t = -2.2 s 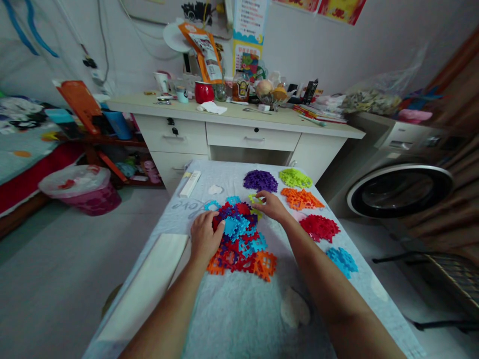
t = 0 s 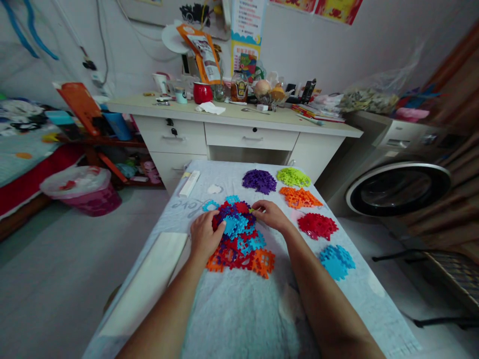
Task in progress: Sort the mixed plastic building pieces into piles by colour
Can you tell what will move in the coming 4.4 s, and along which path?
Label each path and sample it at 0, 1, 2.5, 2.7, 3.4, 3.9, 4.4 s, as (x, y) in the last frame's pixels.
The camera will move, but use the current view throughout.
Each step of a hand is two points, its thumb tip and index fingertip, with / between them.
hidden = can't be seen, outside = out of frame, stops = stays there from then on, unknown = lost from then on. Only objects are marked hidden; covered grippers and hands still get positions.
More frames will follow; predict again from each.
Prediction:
red plastic piece: (242, 207) (242, 207) (243, 207) (243, 208) (245, 208) (299, 212) (312, 221)

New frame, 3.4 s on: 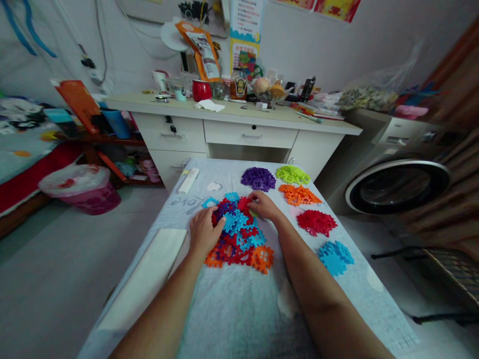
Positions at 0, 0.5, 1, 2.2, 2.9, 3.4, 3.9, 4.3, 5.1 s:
red plastic piece: (244, 204) (298, 208) (311, 218) hidden hidden hidden hidden hidden hidden
blue plastic piece: hidden (258, 238) (258, 238) (260, 234) (262, 224) (282, 218) (333, 240) (342, 251) (345, 258)
right hand: (249, 205)/(248, 202) (301, 208)/(298, 207) (312, 220)/(310, 218) (253, 233)/(251, 227) (269, 219)/(265, 224) (288, 214)/(287, 213) (341, 233)/(341, 234) (353, 248)/(351, 249) (353, 263)/(351, 258)

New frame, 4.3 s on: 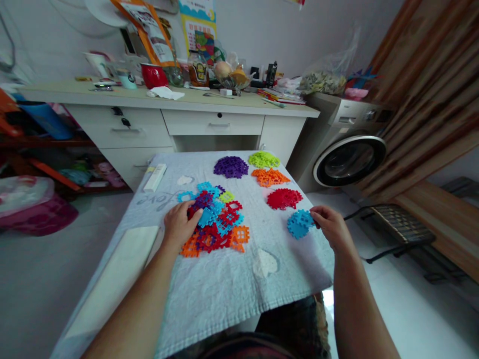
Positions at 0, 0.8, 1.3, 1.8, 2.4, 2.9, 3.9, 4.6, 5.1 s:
blue plastic piece: (304, 217) (307, 223) (308, 225) (308, 227) hidden hidden hidden hidden hidden
orange plastic piece: (240, 235) (240, 235) (240, 235) (240, 235) (240, 235) (242, 234) (266, 174) hidden hidden
orange plastic piece: (237, 245) (237, 245) (237, 245) (237, 245) (237, 245) (237, 245) (237, 245) (237, 245) (238, 231)
right hand: (309, 212)/(310, 213) (311, 225)/(312, 221) (315, 232)/(314, 226) (307, 234)/(310, 226) (267, 238)/(264, 231) (243, 243)/(240, 234) (272, 171)/(268, 171) (253, 204)/(252, 204) (242, 239)/(238, 230)

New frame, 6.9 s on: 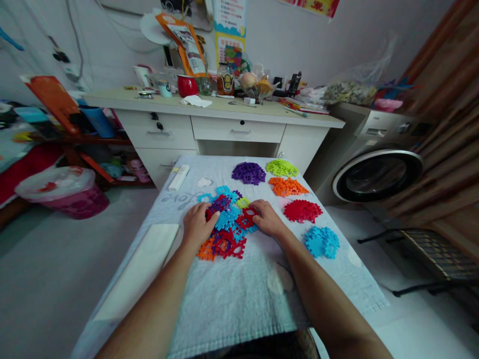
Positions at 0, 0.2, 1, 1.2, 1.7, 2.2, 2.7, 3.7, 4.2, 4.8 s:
red plastic piece: (250, 213) (250, 213) (306, 203) (308, 203) hidden hidden hidden hidden hidden hidden
red plastic piece: (245, 220) (245, 220) (245, 220) (245, 220) (245, 220) (245, 222) (244, 224) (306, 209) hidden hidden
right hand: (255, 217)/(248, 209) (255, 220)/(247, 212) (311, 200)/(307, 199) (315, 203)/(312, 202) (315, 197)/(311, 194) (253, 231)/(244, 218) (253, 231)/(248, 223) (306, 208)/(312, 199) (263, 221)/(260, 211) (254, 234)/(252, 218)

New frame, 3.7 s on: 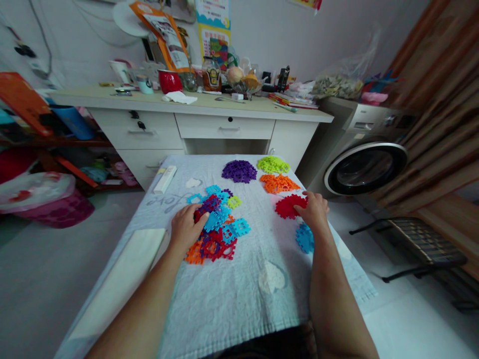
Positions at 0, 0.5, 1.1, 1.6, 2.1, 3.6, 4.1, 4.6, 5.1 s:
blue plastic piece: (241, 227) (241, 227) (246, 223) (298, 229) (294, 236) hidden hidden hidden hidden
blue plastic piece: (230, 233) (230, 233) (230, 233) (230, 233) (230, 233) (240, 229) (280, 220) (315, 228) (313, 229)
right hand: (296, 204)/(303, 194) (253, 220)/(250, 210) (244, 234)/(242, 217) (296, 237)/(289, 220) (289, 242)/(281, 223) (238, 237)/(239, 221) (279, 228)/(277, 214) (313, 233)/(312, 222) (310, 230)/(310, 222)

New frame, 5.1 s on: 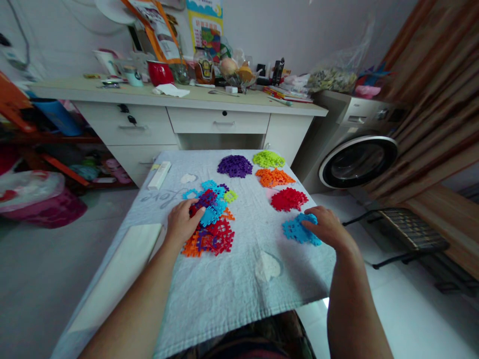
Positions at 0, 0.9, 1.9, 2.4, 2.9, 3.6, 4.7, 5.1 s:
left hand: (203, 208)/(199, 202) (202, 207)/(198, 202) (202, 208)/(198, 202) (201, 208)/(199, 202) (201, 208)/(199, 202) (202, 206)/(200, 201) (205, 255)/(205, 208) (213, 245)/(209, 205)
right hand: (305, 221)/(304, 214) (283, 206)/(292, 180) (281, 210)/(288, 187) (283, 207)/(287, 183) (241, 210)/(237, 198) (232, 209)/(231, 199) (237, 206)/(234, 199) (231, 200)/(237, 194)

